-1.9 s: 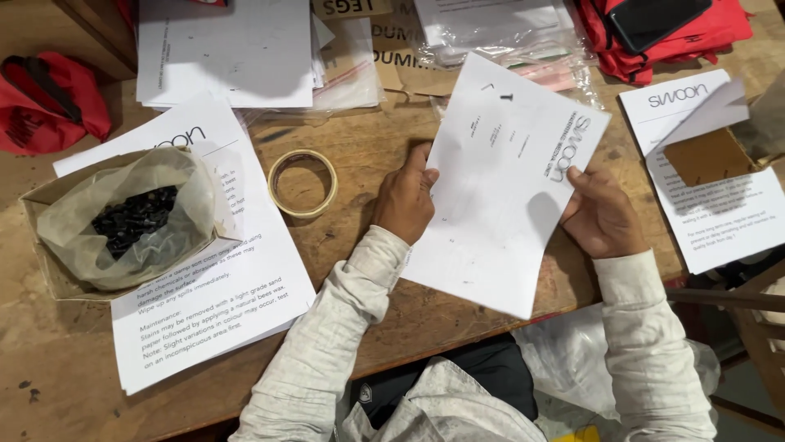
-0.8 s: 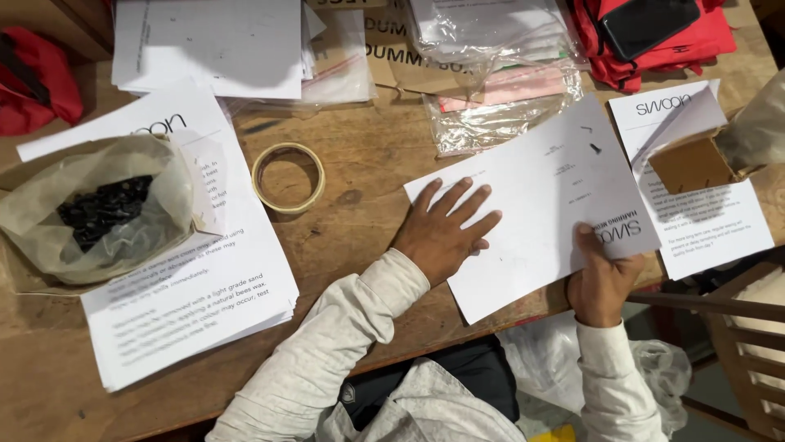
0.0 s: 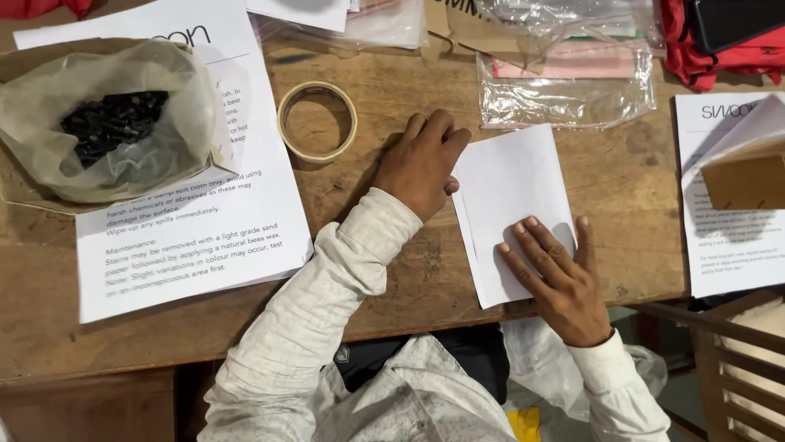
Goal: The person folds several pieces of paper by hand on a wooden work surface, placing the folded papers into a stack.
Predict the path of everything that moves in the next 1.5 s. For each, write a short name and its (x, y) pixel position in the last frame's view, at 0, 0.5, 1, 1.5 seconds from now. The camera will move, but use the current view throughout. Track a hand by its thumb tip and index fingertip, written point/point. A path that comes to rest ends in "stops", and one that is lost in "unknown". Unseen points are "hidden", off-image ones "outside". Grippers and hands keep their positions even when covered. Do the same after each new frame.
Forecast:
left hand: (449, 186)/(463, 142) (446, 180)/(465, 144) (448, 184)/(464, 149) (452, 181)/(477, 164)
right hand: (525, 270)/(500, 245) (519, 273)/(494, 252) (512, 279)/(487, 255) (506, 308)/(493, 264)

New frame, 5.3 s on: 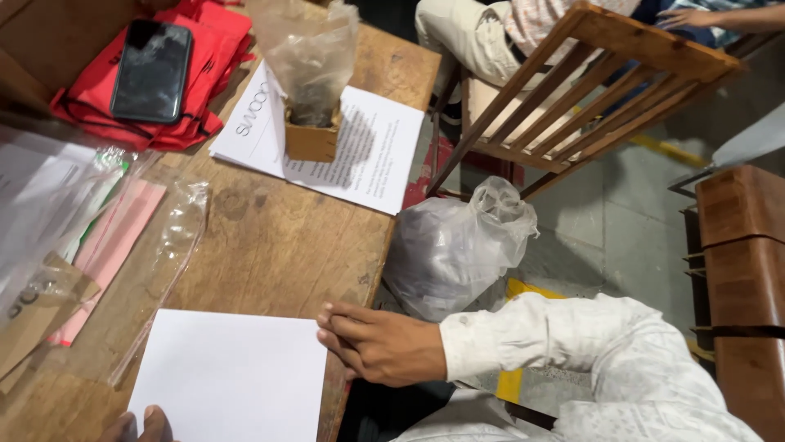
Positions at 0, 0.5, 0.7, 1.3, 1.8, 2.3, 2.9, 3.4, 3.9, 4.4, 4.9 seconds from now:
white printed paper sheet: (229, 381) (243, 366) (245, 359) (170, 360) (164, 360) (166, 383) (172, 379) (164, 381) (179, 386) stops
right hand: (343, 375)/(325, 327) (238, 320)/(251, 298) (233, 313)/(251, 300) (220, 325)/(210, 311) (234, 336)/(192, 318) (259, 387)/(193, 388) (273, 382)/(206, 389) (263, 391)/(187, 401) (295, 351)/(256, 352) (305, 359)/(259, 346) (272, 368)/(245, 352)

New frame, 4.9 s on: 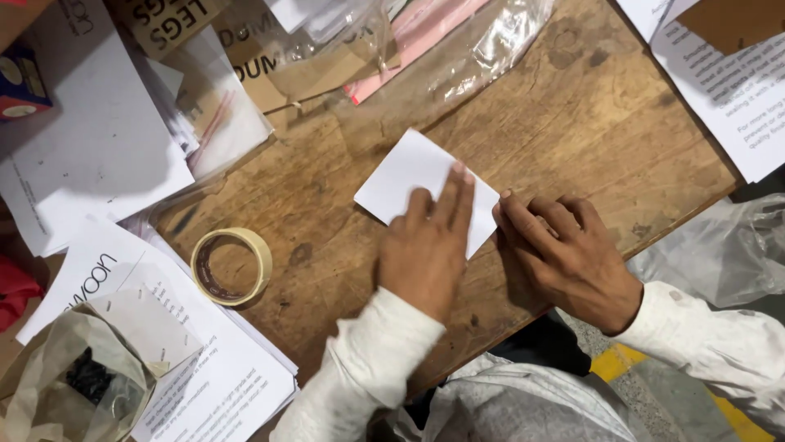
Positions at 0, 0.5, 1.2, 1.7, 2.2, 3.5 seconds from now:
white printed paper sheet: (423, 190) (436, 203) (455, 216) (463, 203) (476, 201) (125, 71)
left hand: (450, 231)/(465, 169) (441, 191)/(413, 128) (440, 195)/(439, 141) (424, 189)/(427, 179) (440, 190)/(438, 178) (66, 81)/outside
right hand: (508, 240)/(500, 208) (479, 196)/(463, 150) (477, 231)/(512, 203) outside unknown

